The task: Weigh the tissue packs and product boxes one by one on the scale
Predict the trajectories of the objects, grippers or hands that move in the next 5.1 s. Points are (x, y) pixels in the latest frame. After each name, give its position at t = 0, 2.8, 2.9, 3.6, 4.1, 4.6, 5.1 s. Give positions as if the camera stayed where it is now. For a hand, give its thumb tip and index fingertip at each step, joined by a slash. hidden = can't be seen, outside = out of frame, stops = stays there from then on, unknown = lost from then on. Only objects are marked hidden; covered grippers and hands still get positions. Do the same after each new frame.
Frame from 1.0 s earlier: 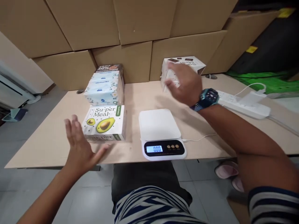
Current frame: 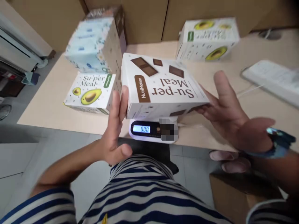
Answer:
white chocolate Su-per Meal box: (161, 88) (97, 90) (80, 88) (81, 93) (81, 88) (78, 84) (78, 84)
left hand: (126, 153)/(119, 90) (104, 172)/(42, 117) (73, 139)/(12, 104) (66, 108)/(62, 99) (70, 105)/(63, 97) (69, 100)/(65, 93) (67, 102)/(52, 89)

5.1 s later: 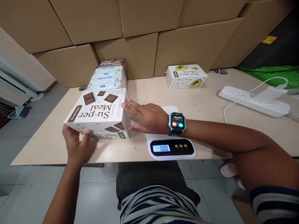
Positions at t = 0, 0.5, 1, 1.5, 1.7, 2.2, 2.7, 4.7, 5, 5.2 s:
white avocado Su-per Meal box: (186, 77) (186, 77) (186, 77) (186, 77) (186, 77) (186, 77) (186, 77) (193, 74) (192, 82) (173, 109)
left hand: (90, 129)/(75, 118) (201, 165)/(203, 130) (207, 149)/(213, 118) (208, 146)/(211, 115) (182, 149)/(189, 115) (153, 126)/(149, 105) (155, 126)/(152, 105) (202, 53)/(195, 56) (177, 106)/(173, 94) (154, 128)/(156, 110)
right hand: (129, 127)/(120, 106) (148, 110)/(142, 95) (155, 107)/(149, 94) (158, 105)/(151, 93) (172, 99)/(167, 88) (185, 98)/(186, 92) (185, 98)/(186, 93) unknown

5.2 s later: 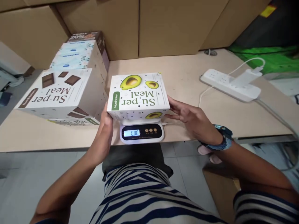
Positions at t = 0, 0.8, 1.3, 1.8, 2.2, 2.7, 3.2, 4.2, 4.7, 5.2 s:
white avocado Su-per Meal box: (138, 96) (142, 98) (144, 97) (143, 97) (144, 97) (140, 96) (140, 96) hidden outside (45, 87)
left hand: (102, 116)/(118, 97) (119, 126)/(120, 107) (119, 126)/(119, 107) (120, 126)/(123, 108) (121, 126)/(122, 106) (116, 128)/(110, 107) (117, 130)/(109, 108) (114, 207)/(41, 130) outside (30, 109)/(26, 107)
right hand: (180, 108)/(163, 96) (169, 96)/(168, 94) (170, 96)/(169, 95) (170, 96)/(170, 95) (171, 96)/(169, 94) (190, 84)/(193, 70) (192, 85)/(193, 71) (202, 153)/(213, 52) unknown

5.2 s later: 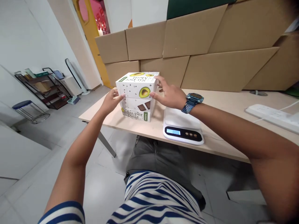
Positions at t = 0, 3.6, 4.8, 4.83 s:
white avocado Su-per Meal box: (137, 85) (185, 103) (192, 113) (192, 113)
left hand: (124, 94)/(121, 94) (169, 103)/(167, 92) (158, 105)/(168, 106) (159, 105)/(168, 106)
right hand: (148, 94)/(154, 77) (223, 116)/(208, 106) (209, 109)/(205, 110) (209, 109)/(205, 111)

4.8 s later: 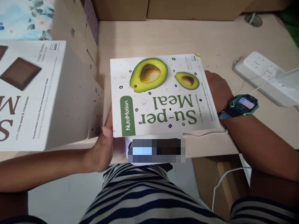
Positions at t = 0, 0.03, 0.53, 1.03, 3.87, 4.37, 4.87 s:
white avocado Su-per Meal box: (161, 95) (161, 95) (161, 95) (161, 95) (161, 95) (161, 95) (214, 86)
left hand: (100, 121)/(126, 104) (101, 121)/(125, 104) (101, 119)/(123, 98) (101, 118)/(130, 106) (108, 122)/(113, 93) (125, 164)/(106, 90) (273, 81)/(204, 59)
right hand: (187, 86)/(178, 84) (187, 86)/(178, 84) (185, 84)/(178, 83) (186, 84)/(177, 82) (184, 84)/(183, 79) (272, 81)/(244, 41) (244, 98)/(261, 64)

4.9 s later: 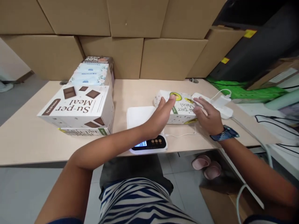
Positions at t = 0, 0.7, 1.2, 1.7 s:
white chocolate Su-per Meal box: (78, 107) (78, 107) (78, 107) (97, 104)
white avocado Su-per Meal box: (178, 106) (161, 84) (157, 82) (139, 84)
left hand: (173, 95)/(164, 93) (128, 166)/(136, 129) unknown
right hand: (192, 111)/(193, 96) (158, 94)/(157, 84) (145, 95)/(149, 80) (142, 105)/(126, 79)

